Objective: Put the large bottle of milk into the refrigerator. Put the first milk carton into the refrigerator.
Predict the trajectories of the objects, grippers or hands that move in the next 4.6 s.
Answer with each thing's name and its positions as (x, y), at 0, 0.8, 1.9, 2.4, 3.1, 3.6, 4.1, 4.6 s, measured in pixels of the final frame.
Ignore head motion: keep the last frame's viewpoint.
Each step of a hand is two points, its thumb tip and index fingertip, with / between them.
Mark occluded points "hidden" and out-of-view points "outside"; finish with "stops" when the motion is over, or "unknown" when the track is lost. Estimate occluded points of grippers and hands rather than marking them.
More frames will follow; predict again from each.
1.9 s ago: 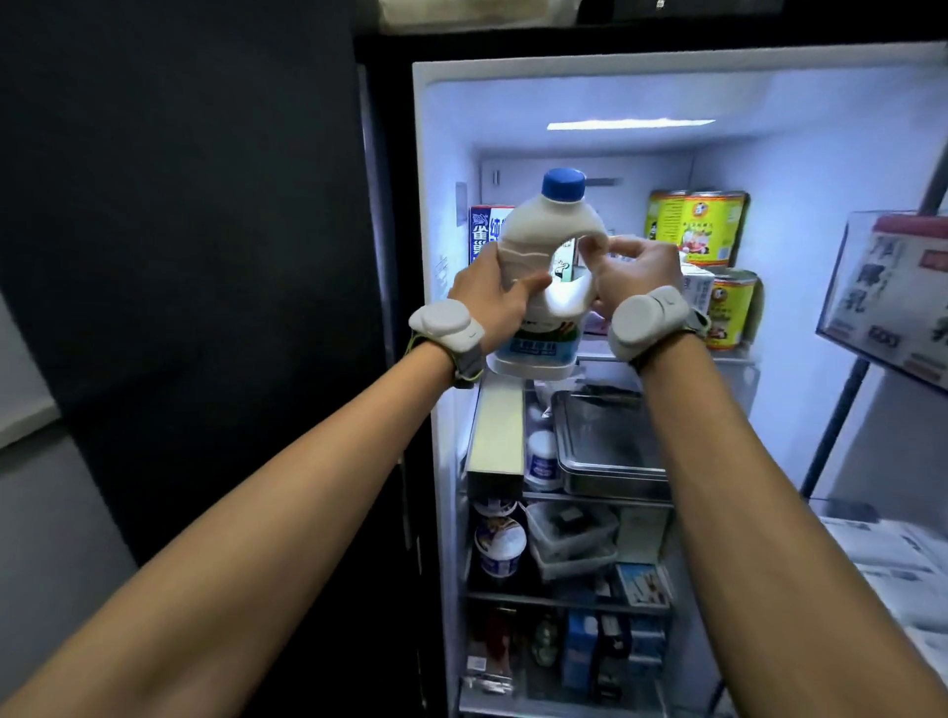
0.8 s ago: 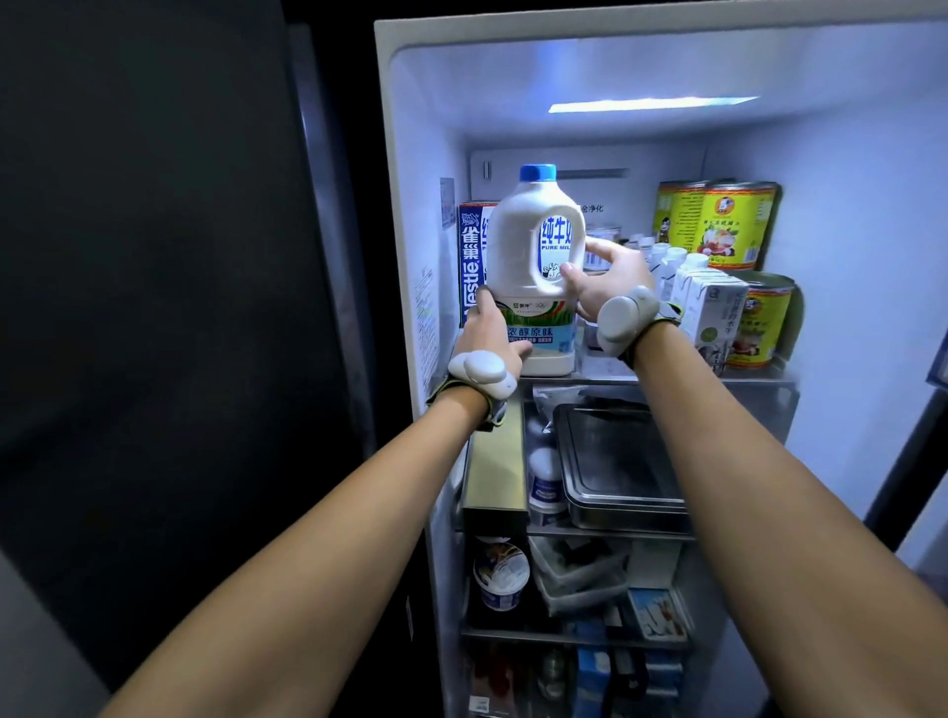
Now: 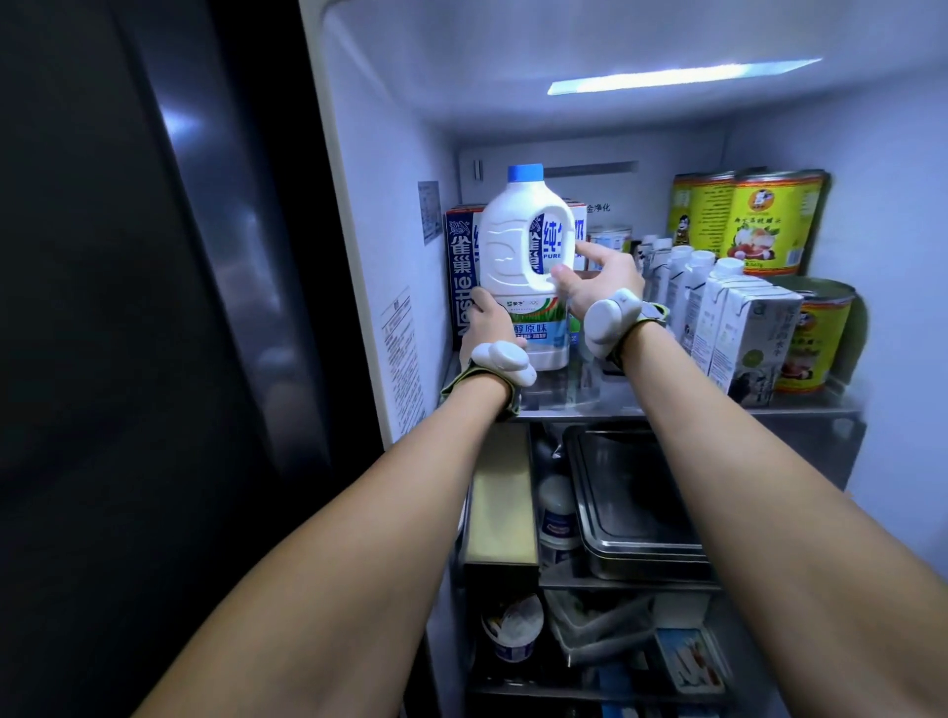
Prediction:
large white milk bottle with blue cap: (524, 269) (538, 313) stops
left hand: (510, 340)/(474, 299) (496, 418)/(473, 398) unknown
right hand: (555, 263)/(567, 242) (561, 359)/(557, 359) unknown

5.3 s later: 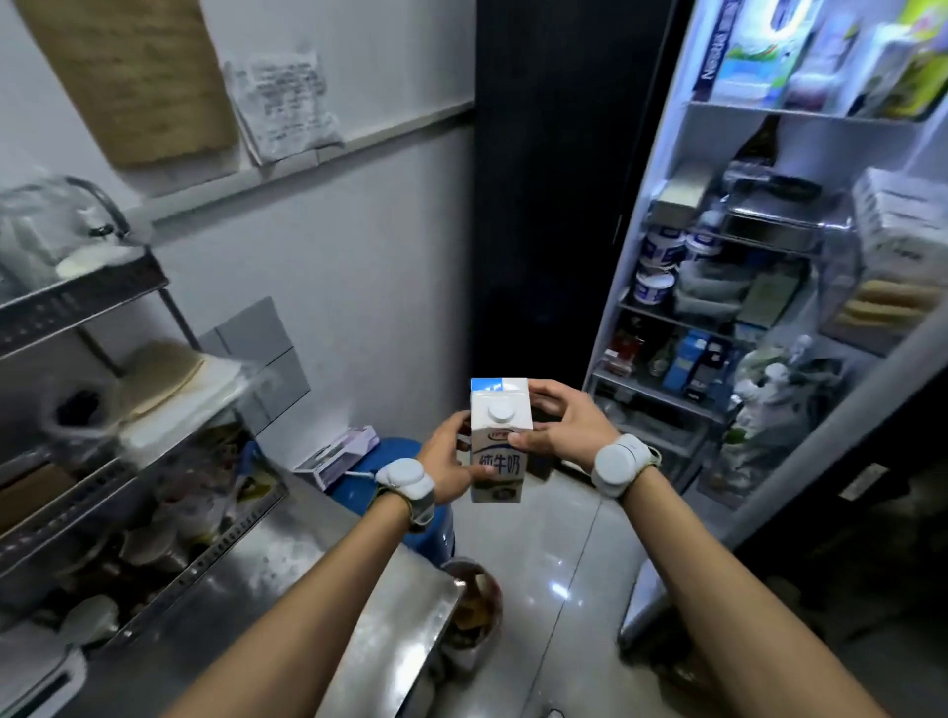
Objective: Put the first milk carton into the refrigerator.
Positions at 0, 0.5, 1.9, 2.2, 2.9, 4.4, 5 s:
white milk carton with blue tab: (499, 440) (628, 350) (697, 99) (721, 53) (748, 19) (741, 32) (737, 31)
left hand: (494, 468)/(480, 418) (617, 374)/(612, 332) (687, 118)/(697, 86) (709, 73)/(717, 48) (724, 39)/(737, 18) (713, 81)/(715, 51) (693, 91)/(697, 77)
right hand: (514, 443)/(517, 392) (643, 345)/(645, 300) (709, 82)/(736, 50) (732, 36)/outside outside (751, 34)/(766, 13) (736, 79)/(735, 73)

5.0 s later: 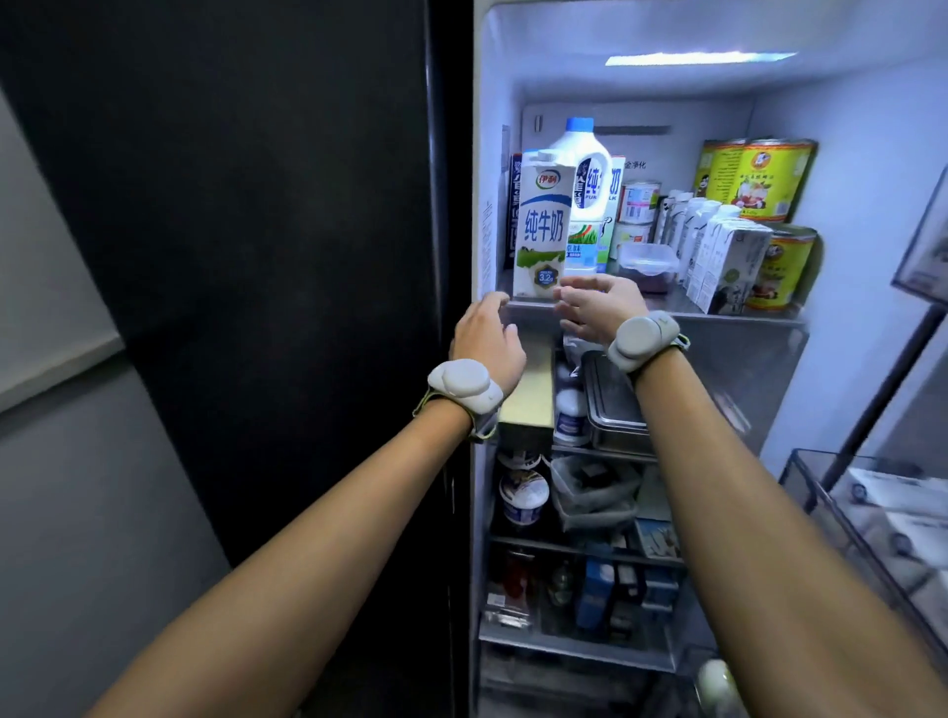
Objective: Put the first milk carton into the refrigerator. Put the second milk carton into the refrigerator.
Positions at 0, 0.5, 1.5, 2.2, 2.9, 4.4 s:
left hand: (505, 322)/(505, 297) (404, 485)/(407, 466) unknown
right hand: (562, 293)/(559, 285) (507, 459)/(504, 449) outside unknown

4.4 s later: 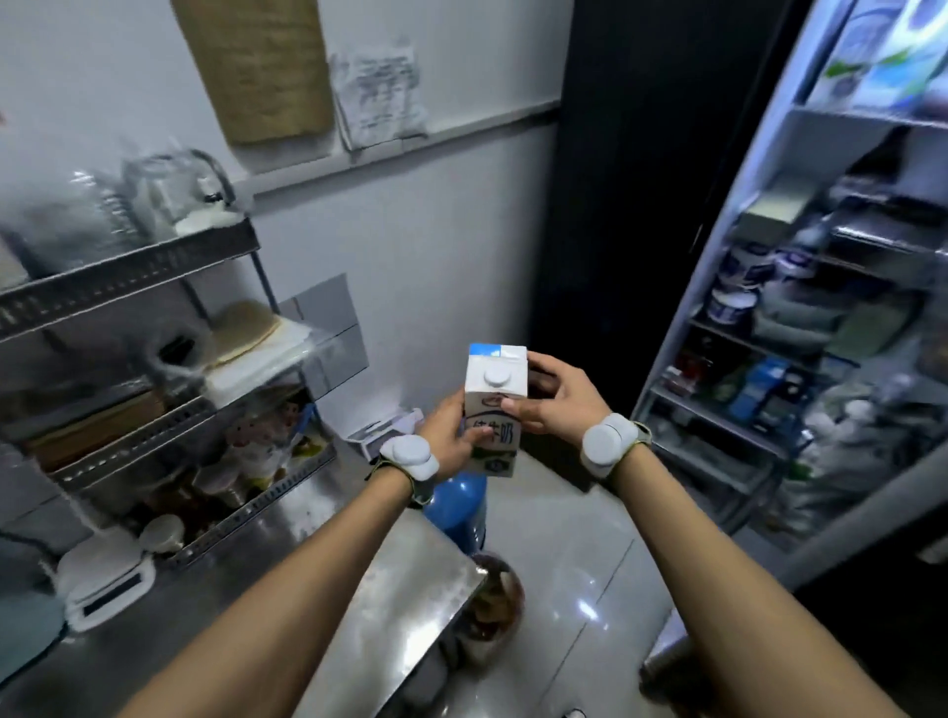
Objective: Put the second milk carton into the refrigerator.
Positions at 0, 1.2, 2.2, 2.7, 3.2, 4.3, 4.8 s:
white milk carton with blue tab: (495, 410) (753, 182) (870, 58) (926, 38) (929, 44) (926, 41) (915, 60)
left hand: (491, 428)/(492, 397) (747, 189)/(752, 169) (860, 63)/(867, 46) (916, 40)/(919, 26) (904, 68)/(893, 57) (876, 76)/(860, 91) (807, 101)/(800, 115)
right hand: (503, 406)/(511, 359) (768, 164)/(796, 142) (887, 26)/(928, 1) outside outside (940, 42)/outside (877, 90)/(879, 86)

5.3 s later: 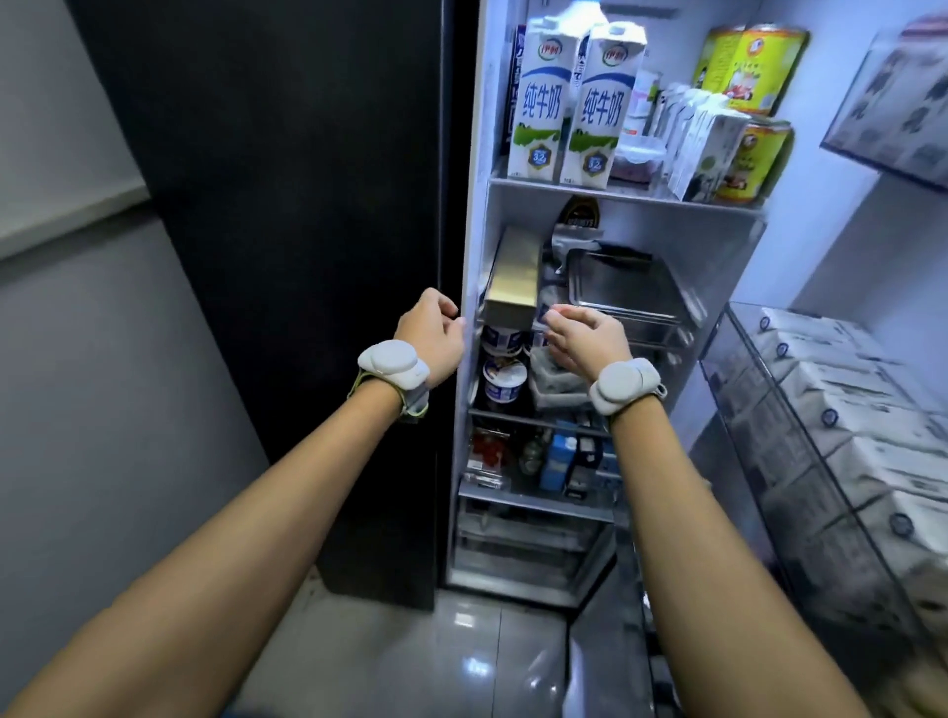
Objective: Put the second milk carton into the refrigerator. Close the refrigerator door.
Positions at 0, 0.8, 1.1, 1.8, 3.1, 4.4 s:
black refrigerator door with shelves: (837, 415) (837, 415) (837, 415) (822, 542) (627, 456) (622, 339)
left hand: (461, 320)/(455, 318) (426, 591)/(428, 574) outside/(509, 705) outside outside (506, 444)/(497, 435)
right hand: (547, 317)/(546, 316) (557, 568)/(555, 549) (639, 713)/(638, 694) outside outside (599, 413)/(591, 429)

